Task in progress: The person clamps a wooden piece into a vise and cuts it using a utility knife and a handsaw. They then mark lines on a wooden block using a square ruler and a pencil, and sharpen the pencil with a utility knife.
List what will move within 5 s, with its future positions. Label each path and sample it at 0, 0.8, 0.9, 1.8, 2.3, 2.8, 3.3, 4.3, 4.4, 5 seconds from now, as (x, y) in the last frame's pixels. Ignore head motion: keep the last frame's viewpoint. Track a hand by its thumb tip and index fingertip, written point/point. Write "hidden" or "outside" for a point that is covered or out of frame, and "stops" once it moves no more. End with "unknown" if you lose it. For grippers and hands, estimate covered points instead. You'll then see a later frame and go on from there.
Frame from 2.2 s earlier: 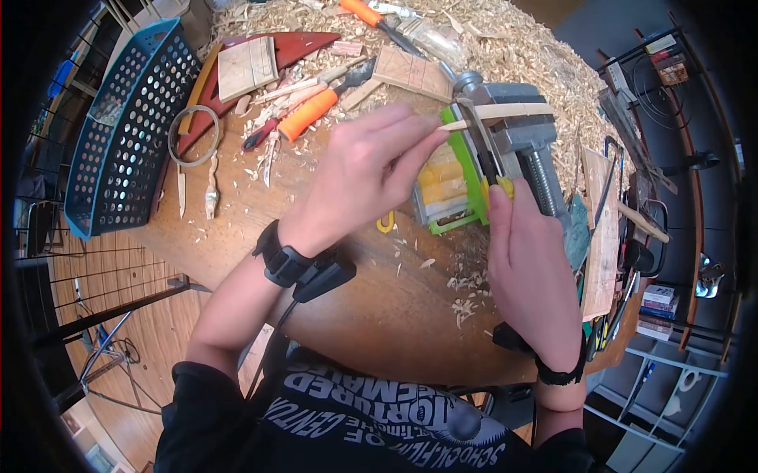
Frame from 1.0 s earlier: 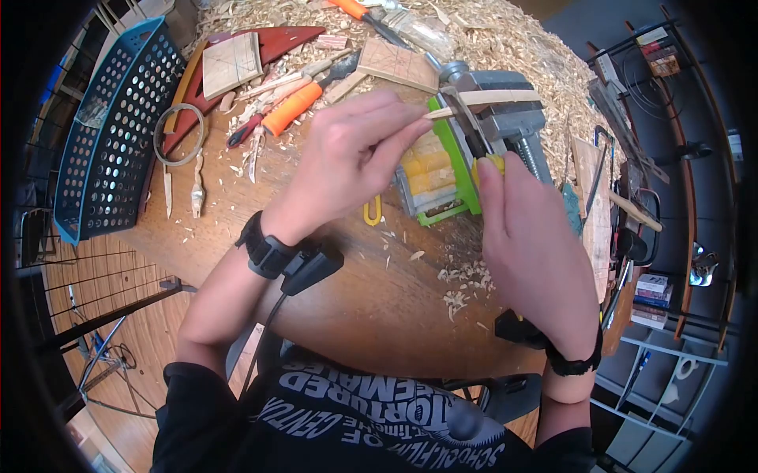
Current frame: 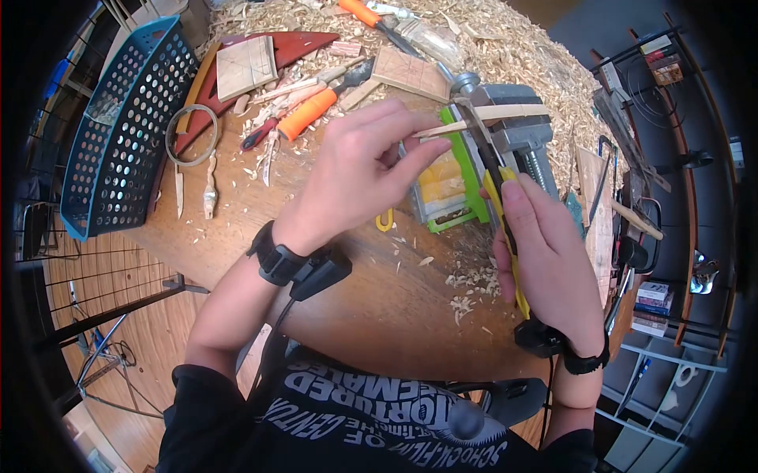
yellow utility knife: (500, 189) (520, 172) (519, 168) (514, 174) (501, 160) (502, 172) (503, 164) (506, 169) (510, 170) (522, 184)
right hand: (506, 184)/(485, 208) (505, 140)/(522, 197) (504, 130)/(528, 191) (492, 143)/(508, 198) (498, 165)/(517, 198) (503, 191)/(497, 144) (513, 190)/(510, 160) (525, 208)/(522, 162) (527, 210)/(525, 163) (541, 225)/(537, 163)

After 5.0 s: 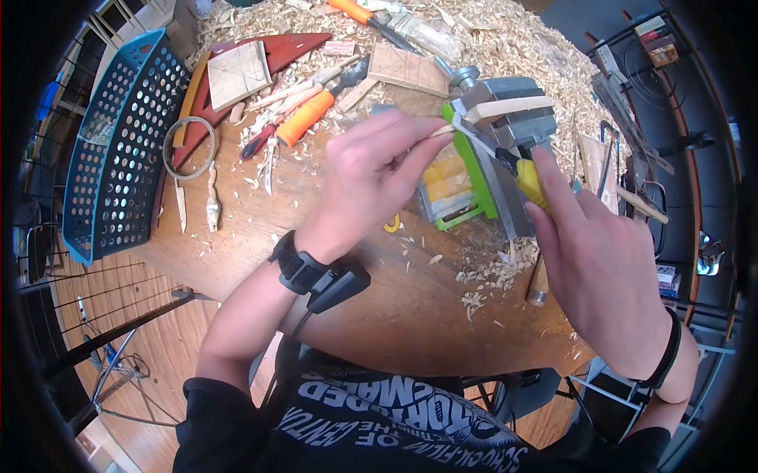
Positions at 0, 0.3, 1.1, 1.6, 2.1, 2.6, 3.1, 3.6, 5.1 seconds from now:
yellow utility knife: (529, 181) (545, 210) (540, 148) (558, 173) (517, 206) (486, 179) (490, 178) (500, 185) (483, 185)
left hand: (440, 140)/(438, 125) (442, 140)/(440, 125) (452, 125)/(444, 108) (450, 114)/(439, 111) (400, 133)/(406, 124) (429, 148)/(427, 127) (431, 141)/(437, 133) (428, 139)/(439, 126) (424, 142)/(430, 136)
right hand: (550, 221)/(544, 159) (555, 248)/(554, 182) (548, 166)/(526, 148) (563, 190)/(545, 176) (515, 240)/(525, 182) (469, 204)/(497, 181) (471, 199)/(506, 200) (480, 208)/(517, 207) (465, 209)/(500, 205)

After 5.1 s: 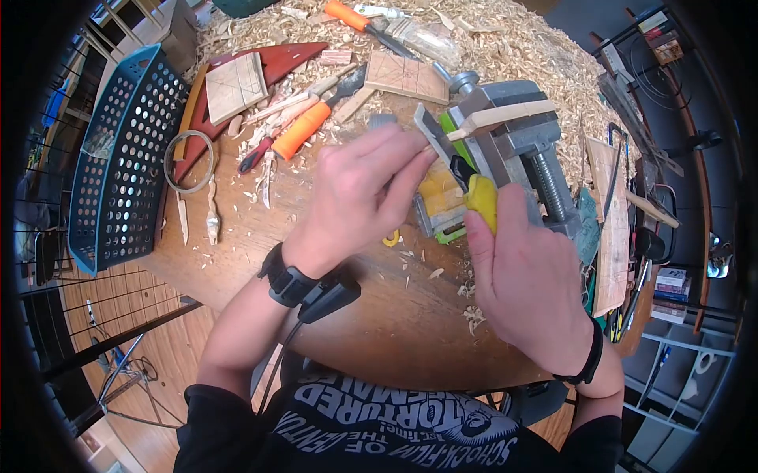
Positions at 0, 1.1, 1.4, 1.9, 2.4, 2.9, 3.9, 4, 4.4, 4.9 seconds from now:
yellow utility knife: (481, 199) (502, 204) (489, 216) (484, 199) (493, 209) (505, 220) (503, 215) (495, 200) (501, 192) (512, 195)
right hand: (461, 224)/(499, 219) (485, 228)/(517, 227) (469, 245)/(503, 238) (465, 222)/(502, 220) (469, 232)/(510, 231) (482, 245)/(520, 242) (487, 247)/(511, 226) (485, 230)/(508, 216) (492, 216)/(521, 203) (500, 218)/(535, 216)

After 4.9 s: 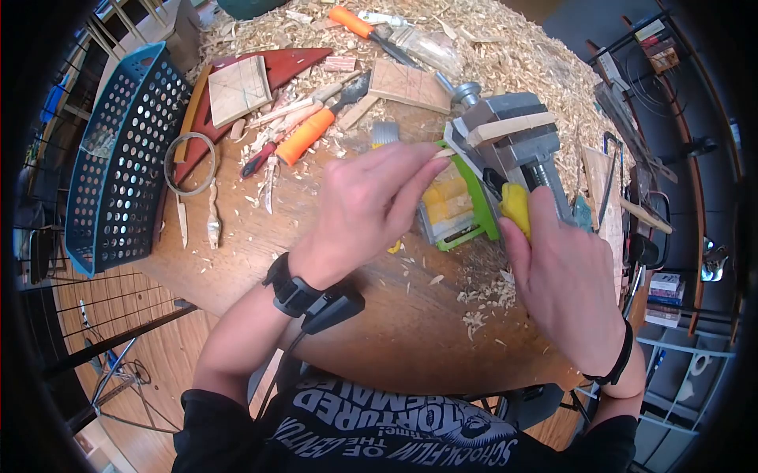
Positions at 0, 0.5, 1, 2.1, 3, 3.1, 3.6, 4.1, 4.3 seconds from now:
yellow utility knife: (514, 205) (518, 214) (501, 202) (527, 250) (521, 206) (515, 202) (509, 192) (514, 200) (503, 177)
right hand: (502, 227)/(535, 224) (501, 242)/(534, 233) (488, 223)/(521, 217) (510, 272)/(541, 270) (515, 229)/(526, 216) (508, 224)/(524, 217) (503, 207)/(524, 216) (512, 213)/(533, 222) (501, 193)/(521, 204)

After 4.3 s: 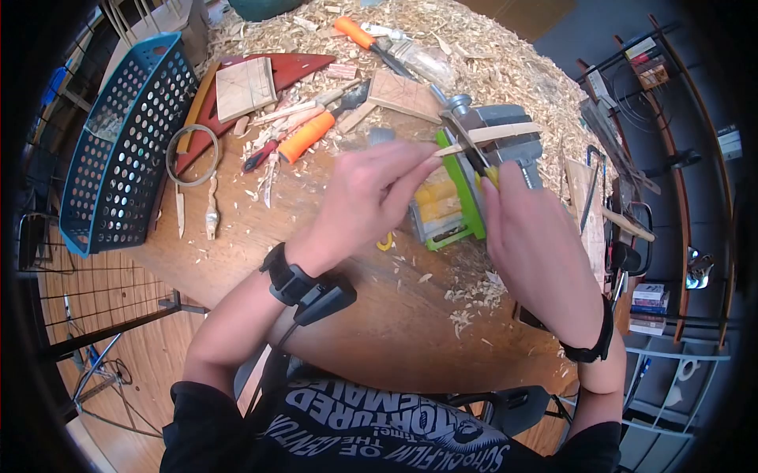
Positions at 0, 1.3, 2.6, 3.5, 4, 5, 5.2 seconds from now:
yellow utility knife: (490, 177) (500, 210) (487, 208) (596, 266) stops
narrow handsaw with grey handle: hidden (567, 204) (567, 204) (567, 204) (562, 212) (530, 201) (504, 212)
left hand: (427, 163)/(433, 149) (430, 168)/(427, 155) (404, 169)/(405, 162) (386, 150)/(392, 146) (420, 162)/(414, 140) (423, 167)/(420, 152) (423, 165)/(420, 149)
right hand: (488, 191)/(506, 201) (491, 221)/(511, 229) (474, 229)/(496, 228) (599, 271)/(613, 267) (547, 266)/(557, 269) (545, 331)/(556, 300) (523, 322)/(534, 295)

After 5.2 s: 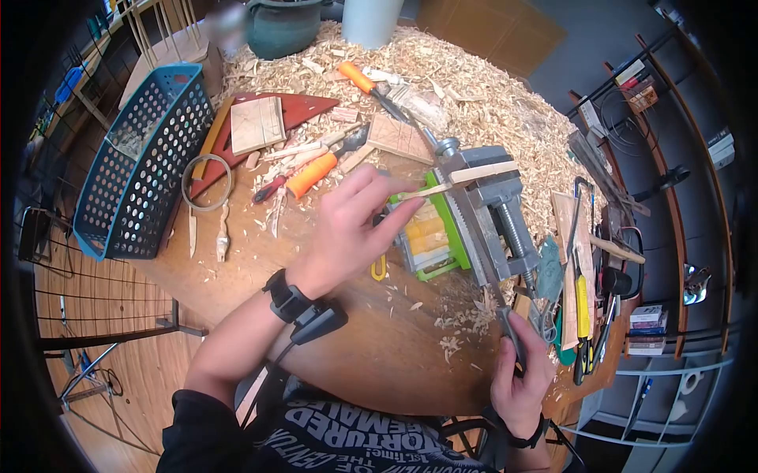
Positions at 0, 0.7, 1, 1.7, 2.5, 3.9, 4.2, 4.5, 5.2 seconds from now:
narrow handsaw with grey handle: (483, 242) (474, 231) (467, 215) (474, 237) (474, 238) (471, 230) (469, 229) (470, 232) (476, 242)
right hand: (505, 341)/(514, 315) (508, 337)/(512, 300) (503, 326)/(507, 287) (504, 355)/(510, 316) (506, 351)/(510, 320) (502, 342)/(508, 308) (497, 342)/(503, 308) (491, 347)/(498, 316) (500, 362)/(506, 335)

